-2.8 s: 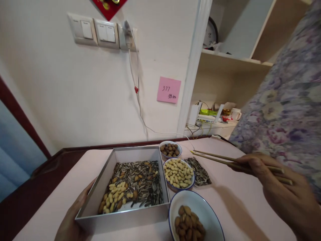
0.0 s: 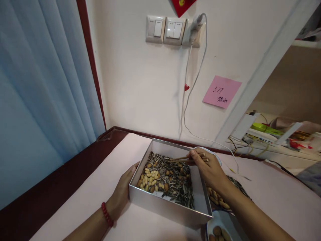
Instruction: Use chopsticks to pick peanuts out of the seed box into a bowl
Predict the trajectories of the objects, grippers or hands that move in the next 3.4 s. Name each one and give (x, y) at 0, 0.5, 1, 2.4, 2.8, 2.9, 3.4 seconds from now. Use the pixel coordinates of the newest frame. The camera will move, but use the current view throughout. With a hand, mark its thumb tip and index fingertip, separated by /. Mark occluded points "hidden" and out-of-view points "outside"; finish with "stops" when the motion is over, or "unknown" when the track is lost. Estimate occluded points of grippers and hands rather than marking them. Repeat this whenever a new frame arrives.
pair of wooden chopsticks: (187, 160) (233, 173) outside (314, 193) outside outside (193, 167)

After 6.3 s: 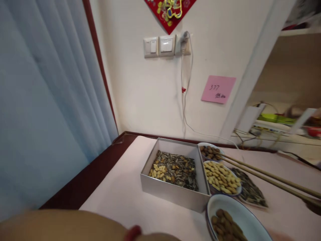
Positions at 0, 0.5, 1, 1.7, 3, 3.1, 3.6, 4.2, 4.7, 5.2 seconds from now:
pair of wooden chopsticks: hidden (275, 187) (234, 172) (190, 155) (259, 175) (234, 171) (202, 165) (214, 165) outside (223, 167)

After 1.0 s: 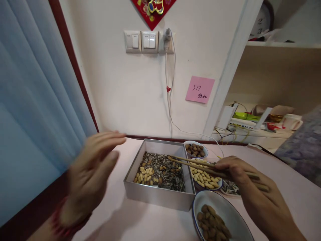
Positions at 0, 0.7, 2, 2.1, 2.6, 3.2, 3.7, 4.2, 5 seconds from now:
pair of wooden chopsticks: (216, 171) (176, 156) (236, 171) (216, 170) (187, 166) (198, 165) (282, 173) (206, 166) (193, 163)
right hand: (231, 168)/(218, 169) (176, 151)/(179, 160) (257, 173)/(244, 171) (226, 166)/(217, 171) (189, 159)/(190, 170) (205, 158)/(201, 166) (303, 170)/(288, 170) (213, 160)/(208, 168) (194, 157)/(195, 167)

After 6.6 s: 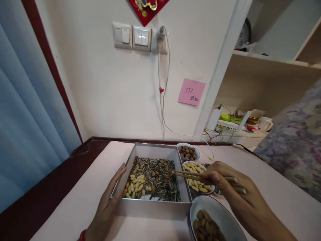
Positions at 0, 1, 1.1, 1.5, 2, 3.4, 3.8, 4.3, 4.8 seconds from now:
pair of wooden chopsticks: (207, 178) (190, 184) (191, 184) (226, 181) (272, 178) (198, 180) (223, 177) (260, 172) (192, 180)
right hand: (213, 174)/(207, 183) (190, 177)/(195, 192) (191, 177)/(197, 192) (239, 181)/(226, 183) (287, 178)/(271, 175) (200, 174)/(201, 190) unknown

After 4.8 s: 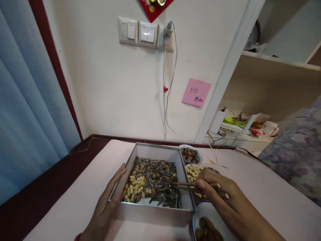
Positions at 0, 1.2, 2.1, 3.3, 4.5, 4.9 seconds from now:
pair of wooden chopsticks: (197, 187) hidden (190, 180) (184, 179) (178, 181) (180, 182)

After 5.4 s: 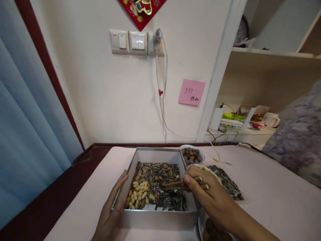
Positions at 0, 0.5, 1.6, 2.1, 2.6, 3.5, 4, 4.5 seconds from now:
pair of wooden chopsticks: (184, 185) (185, 184) (189, 186) (287, 171) (230, 168) (184, 168) (249, 164) (251, 163)
right hand: (185, 175)/(189, 191) (186, 174)/(191, 190) (190, 176)/(196, 193) (305, 168)/(286, 167) (245, 163)/(232, 168) (185, 159)/(185, 169) (269, 161)/(253, 161) (267, 160)/(253, 161)

